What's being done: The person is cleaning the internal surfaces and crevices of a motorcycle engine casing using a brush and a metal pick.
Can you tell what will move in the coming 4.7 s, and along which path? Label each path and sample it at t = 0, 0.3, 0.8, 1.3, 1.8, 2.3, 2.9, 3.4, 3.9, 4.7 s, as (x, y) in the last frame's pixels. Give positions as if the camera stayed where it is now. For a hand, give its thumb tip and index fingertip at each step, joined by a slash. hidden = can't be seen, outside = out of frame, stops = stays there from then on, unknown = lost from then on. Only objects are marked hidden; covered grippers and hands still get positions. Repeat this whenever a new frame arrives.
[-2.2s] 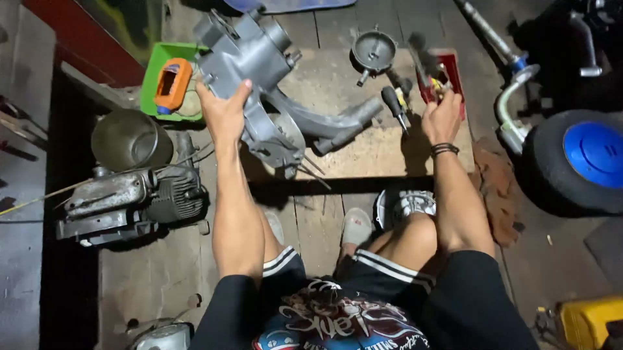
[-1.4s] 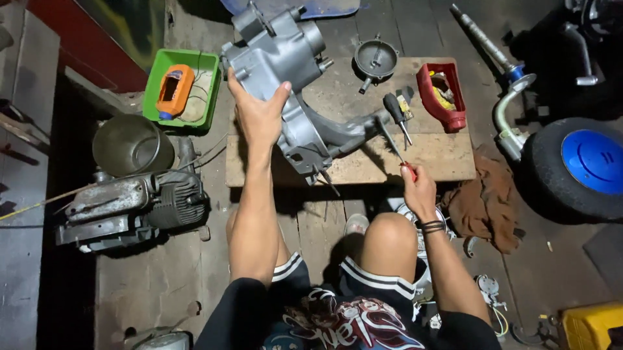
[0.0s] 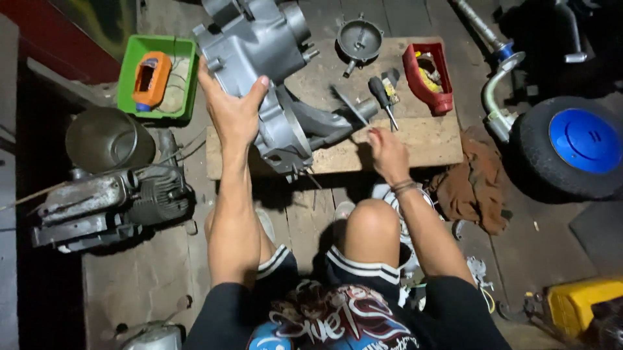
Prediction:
grey metal engine casing: (261, 80) (261, 76) (264, 78) (263, 80) (259, 81) (258, 80) (261, 80) (272, 86) (300, 93) (300, 89)
red-handled wire brush: (356, 113) (358, 112) (345, 111) (339, 112) (335, 111) (336, 112) (353, 114) (347, 115) (354, 119) (396, 148)
left hand: (265, 78)/(203, 56) (265, 76)/(204, 55) (267, 78)/(209, 53) (264, 80)/(204, 57) (262, 81)/(200, 60) (259, 80)/(198, 59) (265, 85)/(202, 55) (282, 100)/(213, 71) (318, 124)/(249, 85) (313, 113)/(253, 72)
right hand: (371, 134)/(371, 132) (376, 133)/(375, 133) (362, 128)/(365, 133) (358, 128)/(361, 135) (353, 129)/(361, 131) (354, 130)/(364, 134) (368, 133)/(376, 134) (362, 134)/(371, 141) (368, 141)/(379, 145) (407, 170)/(418, 176)

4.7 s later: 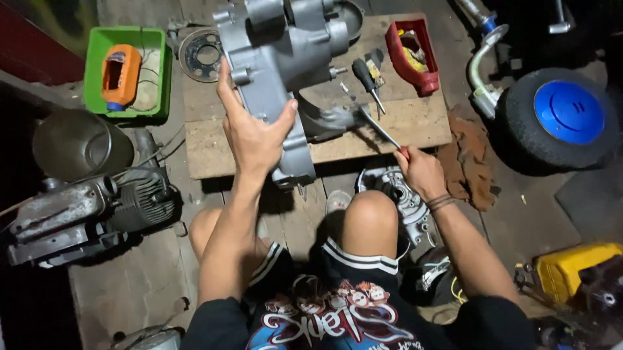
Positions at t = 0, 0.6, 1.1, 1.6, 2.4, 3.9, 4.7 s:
grey metal engine casing: (276, 78) (271, 71) (274, 65) (274, 65) (269, 65) (264, 59) (258, 53)
red-handled wire brush: (384, 132) (374, 124) (383, 124) (383, 122) (356, 98) (353, 97) (374, 126)
left hand: (293, 103)/(222, 62) (284, 92)/(216, 51) (284, 85)/(216, 44) (283, 84)/(217, 41) (277, 76)/(210, 34) (269, 67)/(202, 31) (260, 53)/(192, 19)
right hand: (396, 154)/(408, 159) (387, 146)/(394, 152) (398, 150)/(407, 152) (396, 146)/(407, 151) (367, 122)/(376, 125) (364, 122)/(372, 126) (383, 149)/(388, 147)

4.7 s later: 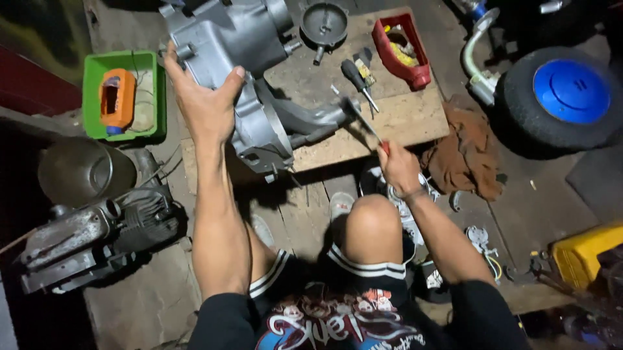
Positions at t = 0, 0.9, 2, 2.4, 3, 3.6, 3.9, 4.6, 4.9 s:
grey metal engine casing: (239, 68) (236, 61) (233, 63) (236, 66) (235, 77) (232, 88) (227, 99) (289, 120) (300, 129)
red-handled wire brush: (368, 127) (368, 131) (357, 124) (375, 144) (391, 120) (431, 159) (393, 150) (384, 147) (361, 116)
left hand: (241, 68)/(171, 42) (234, 62)/(171, 36) (230, 56)/(170, 32) (231, 59)/(170, 35) (232, 72)/(168, 50) (227, 76)/(158, 64) (221, 88)/(153, 75) (303, 149)/(224, 121) (316, 161)/(240, 138)
right hand: (379, 149)/(384, 147) (379, 155)/(386, 155) (366, 146)/(373, 146) (385, 167)/(392, 171) (400, 150)/(400, 151) (424, 191)/(423, 187) (396, 179)/(396, 178) (394, 178)/(399, 160) (368, 136)/(369, 120)

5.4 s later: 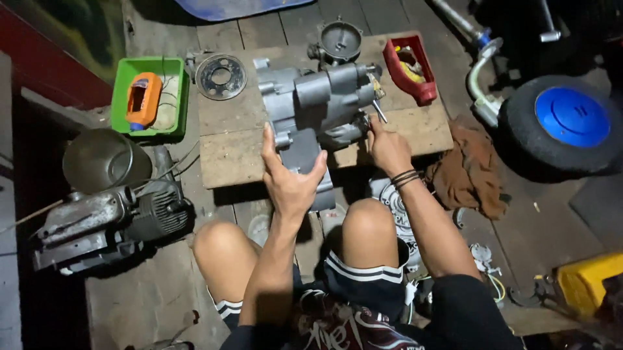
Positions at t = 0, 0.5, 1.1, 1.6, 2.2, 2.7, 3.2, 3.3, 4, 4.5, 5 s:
grey metal engine casing: (310, 112) (306, 107) (305, 100) (300, 99) (303, 95) (298, 87) (295, 90) (293, 84) (291, 80) stops
red-handled wire brush: (368, 119) (368, 116) (363, 117) (364, 113) (370, 119) (368, 108) (363, 110) (372, 120) (385, 136) stops
left hand: (324, 149)/(261, 119) (323, 148)/(257, 116) (315, 137)/(251, 104) (311, 131)/(247, 97) (309, 131)/(246, 93) (309, 123)/(246, 84) (304, 120)/(243, 80) (304, 117)/(243, 76) (296, 105)/(238, 63) stops
right hand: (369, 133)/(372, 119) (370, 131)/(372, 117) (373, 137)/(373, 120) (374, 138)/(376, 121) (384, 149)/(386, 132) (381, 139)/(381, 121) (375, 137)/(376, 120) (386, 153)/(388, 142) (400, 167)/(400, 152) (403, 171)/(407, 157) (402, 168)/(406, 154)

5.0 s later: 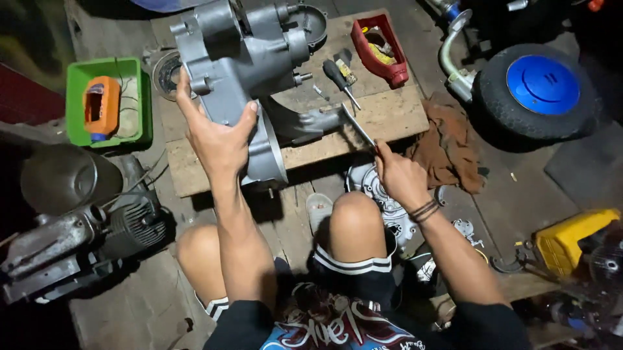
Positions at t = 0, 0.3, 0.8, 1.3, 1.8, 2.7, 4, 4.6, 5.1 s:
red-handled wire brush: (359, 128) (340, 95) (343, 98) (348, 102) (352, 114) (363, 124) (336, 122) (323, 117) (331, 108)
right hand: (376, 158)/(379, 143) (352, 120)/(356, 107) (353, 127)/(355, 114) (359, 132)/(361, 118) (364, 142)/(366, 128) (376, 151)/(377, 137) (357, 150)/(353, 133) (341, 140)/(339, 128) (349, 126)/(347, 111)

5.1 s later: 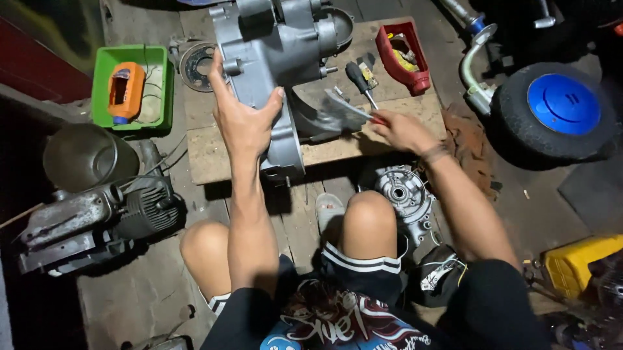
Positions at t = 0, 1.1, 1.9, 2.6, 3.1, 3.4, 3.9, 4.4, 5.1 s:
grey metal engine casing: (270, 72) (271, 74) (271, 73) (271, 77) (272, 80) (271, 79) (272, 75) (272, 77) (276, 84)
red-handled wire brush: (354, 109) (354, 107) (353, 108) (323, 99) (326, 103) (348, 101) (379, 117) (357, 115) (384, 128)
left hand: (280, 91)/(216, 53) (280, 94)/(219, 56) (280, 95)/(218, 54) (281, 97)/(218, 60) (281, 101)/(219, 61) (281, 101)/(216, 59) (281, 97)/(220, 58) (281, 100)/(220, 59) (287, 107)/(221, 68)
right hand: (370, 127)/(369, 113) (376, 121)/(368, 109) (376, 120)/(369, 116) (338, 112)/(338, 101) (338, 117)/(339, 106) (363, 117)/(365, 105) (398, 135)/(399, 122) (372, 134)/(373, 124) (396, 151)/(402, 154)

